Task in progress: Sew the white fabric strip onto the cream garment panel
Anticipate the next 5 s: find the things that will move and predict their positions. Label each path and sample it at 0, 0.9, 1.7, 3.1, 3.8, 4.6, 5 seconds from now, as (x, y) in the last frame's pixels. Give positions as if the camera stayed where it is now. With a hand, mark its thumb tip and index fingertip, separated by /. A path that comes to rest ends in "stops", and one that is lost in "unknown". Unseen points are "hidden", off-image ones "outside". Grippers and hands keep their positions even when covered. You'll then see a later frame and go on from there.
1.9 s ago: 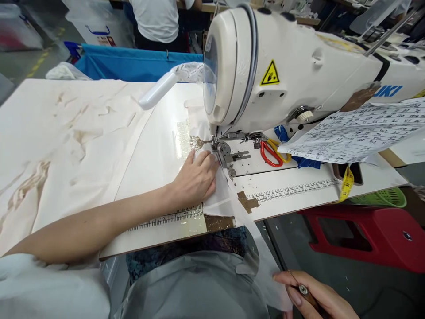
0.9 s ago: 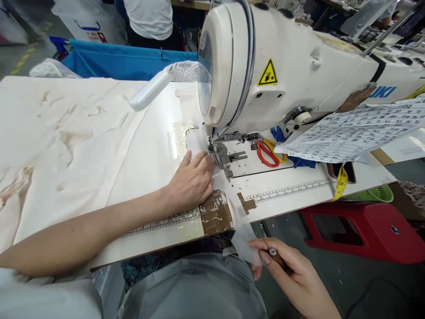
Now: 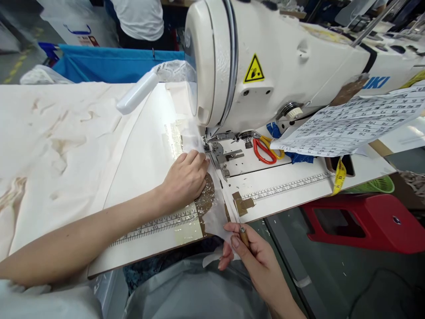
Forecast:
wooden-handled awl: (243, 233) (239, 231) (253, 233) (219, 171) (219, 170) (245, 247) (249, 237)
sheer cream garment panel: (216, 208) (214, 196) (220, 188) (204, 165) (206, 167) (218, 190) (221, 193)
left hand: (205, 173)/(208, 162) (209, 177)/(212, 162) (204, 167)/(209, 159) (207, 156)/(205, 154) (207, 155)/(204, 157) (201, 169)/(212, 163) (198, 169)/(210, 161)
right hand: (232, 234)/(222, 230) (229, 230)/(218, 226) (239, 232)/(226, 220) (222, 176)/(218, 169) (221, 176)/(217, 168) (245, 251)/(233, 243) (244, 241)/(235, 238)

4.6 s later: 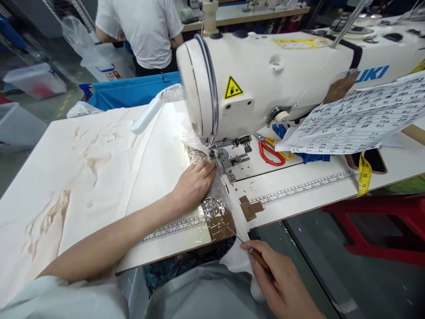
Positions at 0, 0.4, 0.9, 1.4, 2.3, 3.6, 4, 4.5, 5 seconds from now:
wooden-handled awl: (252, 252) (257, 242) (252, 234) (248, 217) (236, 193) (226, 199) (225, 179) (224, 177) (223, 174)
sheer cream garment panel: (224, 195) (227, 197) (232, 214) (227, 223) (220, 206) (208, 196) (209, 182) stops
left hand: (206, 175)/(217, 168) (204, 175)/(216, 167) (201, 174)/(214, 165) (206, 169)/(216, 168) (205, 170)/(215, 166) (204, 160)/(209, 162) (207, 158)/(208, 163) stops
right hand: (253, 256)/(240, 247) (252, 245)/(244, 243) (240, 236)/(234, 237) (241, 219)/(233, 216) (233, 196)/(225, 193) (220, 202)/(214, 192) (227, 183)/(222, 176) stops

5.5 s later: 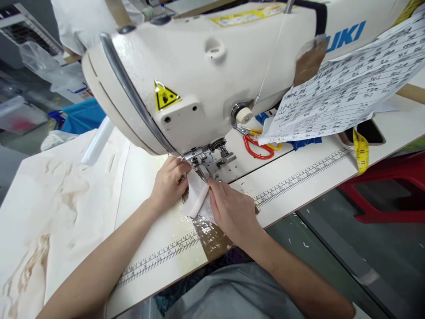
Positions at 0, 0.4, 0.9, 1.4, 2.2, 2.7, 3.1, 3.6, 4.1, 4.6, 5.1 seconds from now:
wooden-handled awl: (207, 183) (229, 233) (229, 234) (226, 222) (221, 209) (213, 199) (216, 209) (242, 213) (251, 210) (248, 210) (215, 217)
sheer cream garment panel: (197, 193) (209, 218) (212, 224) (214, 219) (214, 211) (207, 201) (204, 202) (184, 168) (183, 168) (181, 165) (179, 159)
left hand: (190, 170)/(192, 174) (192, 183)/(202, 178) (197, 190)/(203, 177) (198, 193)/(199, 173) (201, 198)/(205, 178) (195, 188)/(197, 172) (197, 192)/(199, 177) (204, 197)/(203, 179) (203, 200)/(204, 180) (204, 201)/(203, 180) (199, 191)/(199, 174)
right hand: (213, 190)/(208, 181) (232, 236)/(225, 228) (234, 240)/(226, 232) (232, 229)/(224, 222) (226, 213)/(220, 208) (216, 204)/(212, 200) (215, 213)/(212, 210) (239, 219)/(236, 216) (243, 214)/(241, 209) (243, 214)/(241, 198) (209, 213)/(200, 207)

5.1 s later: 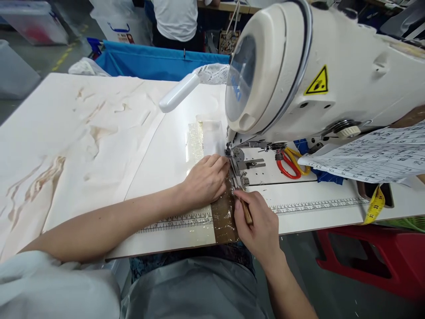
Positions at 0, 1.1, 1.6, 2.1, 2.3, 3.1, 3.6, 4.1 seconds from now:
wooden-handled awl: (244, 207) (231, 195) (208, 200) (181, 207) (168, 210) (257, 249) (308, 315) (313, 304)
sheer cream garment panel: (213, 142) (214, 131) stops
sheer cream garment panel: hidden hidden (14, 225) outside outside (188, 226) (227, 231) (234, 220)
left hand: (226, 179)/(229, 164) (211, 178)/(217, 171) outside/(3, 208) outside outside/(19, 259) (171, 206)/(178, 201) (223, 201)/(219, 173) (228, 186)/(227, 165)
right hand: (239, 202)/(231, 193) (233, 210)/(228, 192) unknown

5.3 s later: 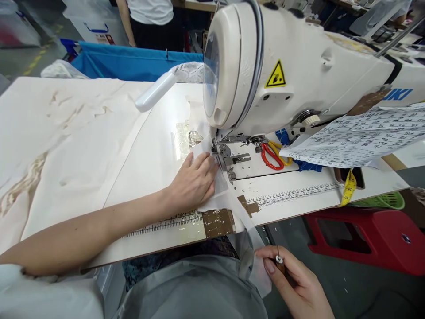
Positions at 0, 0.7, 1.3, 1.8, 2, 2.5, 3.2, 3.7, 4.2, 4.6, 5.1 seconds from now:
wooden-handled awl: (280, 261) (260, 228) (244, 225) (242, 229) (240, 232) (243, 226) (243, 227) (245, 202) (228, 175) stops
sheer cream garment panel: (227, 195) (231, 190) (222, 212) (219, 206) (219, 201) (220, 193) (220, 189) (220, 175) (211, 165) stops
left hand: (216, 180)/(218, 165) (216, 179)/(218, 164) (207, 166)/(213, 159) (210, 172)/(214, 157) (212, 172)/(216, 157) (214, 179)/(218, 163) (211, 164)/(213, 161) (212, 155)/(210, 157) (213, 154)/(210, 158) (215, 155)/(211, 155) (214, 154)/(206, 156)
right hand: (265, 257)/(256, 258) (250, 230)/(240, 225) (234, 223)/(225, 216) (233, 226)/(223, 222) (233, 233)/(222, 226) (235, 226)/(225, 219) (231, 231)/(218, 213) (241, 204)/(231, 193) (231, 179)/(225, 171) stops

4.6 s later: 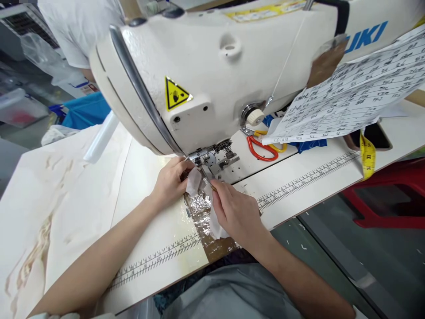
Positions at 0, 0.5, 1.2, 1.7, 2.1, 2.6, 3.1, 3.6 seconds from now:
wooden-handled awl: (212, 185) (212, 185) (240, 263) (250, 261) (251, 245) (244, 236) (237, 216) (228, 205)
sheer cream garment panel: (195, 181) (195, 179) (216, 207) (221, 211) (227, 232) (224, 242) (219, 233) (213, 221)
left hand: (196, 170)/(194, 170) (196, 169)/(190, 173) (195, 181)/(202, 175) (194, 188)/(203, 177) (188, 188)/(204, 176) (191, 181)/(204, 171) (189, 179)/(200, 171) (191, 181)/(199, 171)
right hand: (215, 191)/(211, 181) (216, 190)/(211, 181) (243, 266)/(227, 260) (248, 264)/(233, 255) (241, 252)/(231, 248) (238, 241)/(229, 232) (232, 222)/(223, 214) (225, 210)/(216, 202)

